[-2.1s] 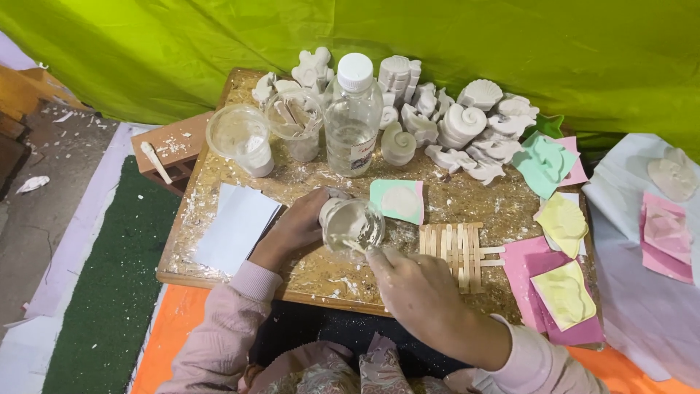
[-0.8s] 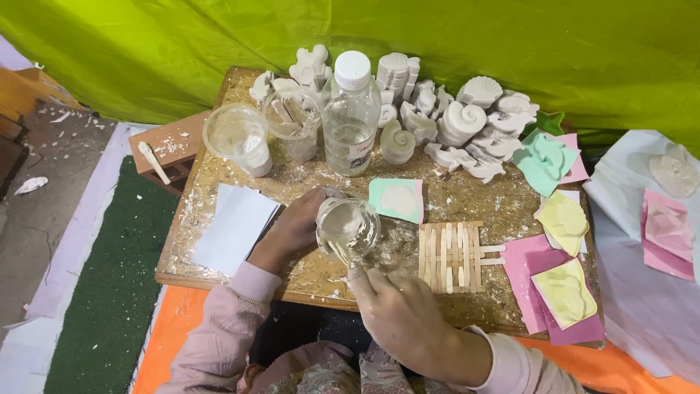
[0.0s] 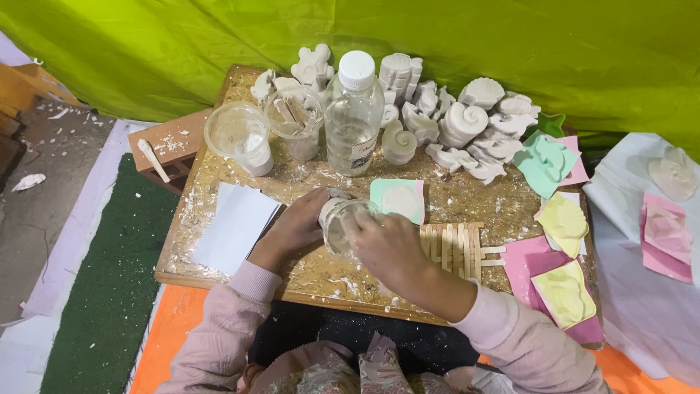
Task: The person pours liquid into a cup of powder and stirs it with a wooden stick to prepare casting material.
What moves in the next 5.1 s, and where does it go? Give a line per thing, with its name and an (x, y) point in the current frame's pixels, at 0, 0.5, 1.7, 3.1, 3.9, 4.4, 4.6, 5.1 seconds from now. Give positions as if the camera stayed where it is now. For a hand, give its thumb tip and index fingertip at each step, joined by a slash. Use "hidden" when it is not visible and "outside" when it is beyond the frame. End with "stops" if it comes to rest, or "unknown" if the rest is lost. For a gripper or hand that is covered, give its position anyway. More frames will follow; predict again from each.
left hand: (342, 239)/(336, 207) (345, 239)/(339, 208) (340, 238)/(337, 206) (343, 241)/(335, 204) (344, 246)/(336, 203) (345, 249)/(337, 204) stops
right hand: (353, 219)/(353, 220) (349, 227)/(354, 233) (361, 219)/(361, 221) (359, 212)/(361, 216) (364, 210)/(367, 217) (367, 218)/(366, 218) (374, 216)/(371, 213) (367, 217)/(369, 221)

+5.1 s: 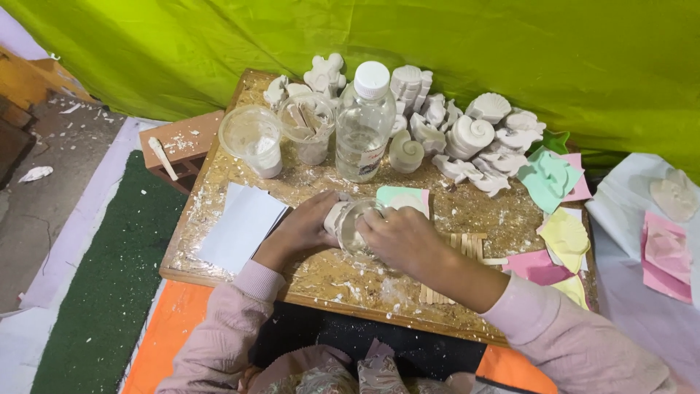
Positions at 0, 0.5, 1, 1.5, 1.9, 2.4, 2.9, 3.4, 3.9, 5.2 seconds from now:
wooden stirring stick: hidden hidden hidden hidden hidden (370, 227) (383, 218) (378, 246) (386, 242) (346, 238)
right hand: (374, 223)/(376, 226) (372, 228)/(373, 233) (370, 223)/(373, 230) (371, 223)/(373, 230) (374, 219)/(370, 221) (379, 220)/(378, 227) (410, 225)/(412, 232) (406, 250)/(407, 269) (412, 258)/(415, 263) (364, 241)/(365, 248)

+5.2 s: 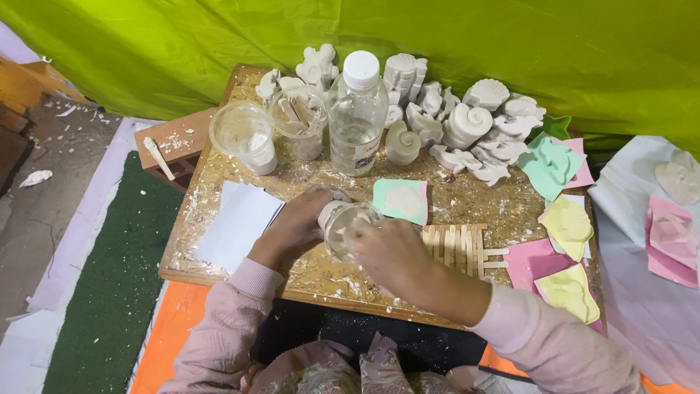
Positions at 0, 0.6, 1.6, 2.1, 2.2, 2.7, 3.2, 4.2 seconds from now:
clear plastic mixing cup with plaster: (349, 228) (343, 226) (343, 216) (340, 214) (340, 214) (342, 216) stops
wooden stirring stick: (343, 232) (358, 226) (368, 209) hidden hidden hidden hidden (340, 221)
left hand: (348, 250)/(345, 208) (341, 263)/(342, 206) (343, 243)/(335, 197) (344, 239)/(335, 199) (344, 238)/(333, 200) (343, 236)/(337, 199) (347, 235)/(342, 201) (347, 230)/(341, 196)
right hand: (362, 235)/(364, 242) (372, 217)/(379, 223) (356, 211)/(355, 217) (352, 210)/(353, 215) (356, 214)/(355, 218) (354, 211)/(355, 219) (358, 222)/(359, 231) (360, 222)/(360, 234)

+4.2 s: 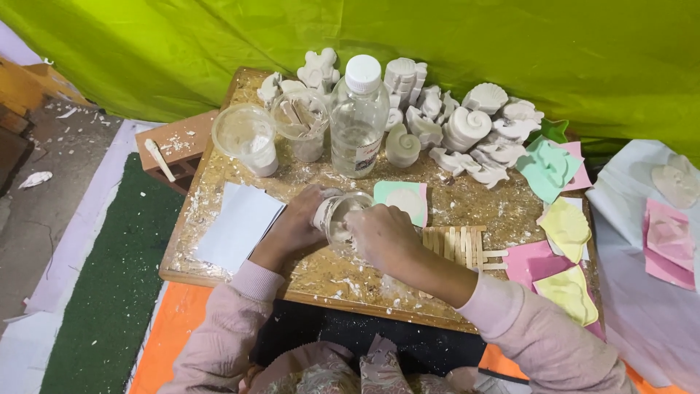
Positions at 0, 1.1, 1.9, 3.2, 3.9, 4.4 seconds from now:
wooden stirring stick: (341, 224) hidden (363, 208) (349, 222) (356, 221) hidden
right hand: (361, 225)/(361, 237) (368, 205)/(366, 207) (374, 202)/(377, 209) (366, 222)/(362, 227) (376, 224)/(375, 230) (356, 201)/(362, 210)

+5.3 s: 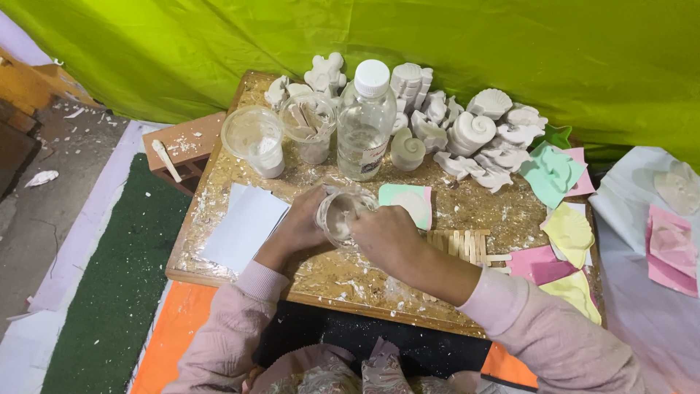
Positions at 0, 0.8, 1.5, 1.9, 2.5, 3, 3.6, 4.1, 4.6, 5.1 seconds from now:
wooden stirring stick: hidden hidden (351, 217) hidden hidden hidden (348, 227) (365, 209) hidden hidden
right hand: (362, 222)/(364, 229) (366, 213)/(361, 216) (370, 222)/(366, 227) (367, 219)/(363, 222) (367, 217)/(367, 220) (367, 223)/(366, 223) (368, 218)/(374, 242) (360, 217)/(365, 227) (357, 207)/(361, 215) (363, 214)/(362, 226)

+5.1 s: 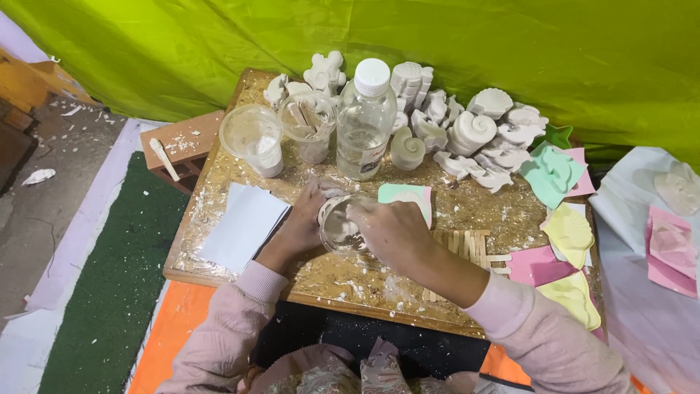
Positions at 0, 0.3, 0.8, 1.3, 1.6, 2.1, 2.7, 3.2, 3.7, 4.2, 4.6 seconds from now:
left hand: (351, 226)/(346, 198) (354, 225)/(348, 195) (353, 226)/(350, 194) (352, 227)/(349, 192) (352, 229)/(350, 194) (354, 230)/(351, 195) (351, 230)/(351, 197) (356, 239)/(349, 193) (357, 240)/(349, 197) (348, 241)/(343, 194) (353, 233)/(343, 192)
right hand: (364, 213)/(363, 224) (361, 223)/(356, 230) (377, 225)/(374, 224) (363, 212)/(365, 220) (369, 222)/(370, 237) (371, 220)/(369, 218) (374, 215)/(370, 216) (368, 202)/(361, 200) (387, 206)/(384, 199) (367, 212)/(365, 203) (373, 210)/(372, 215)

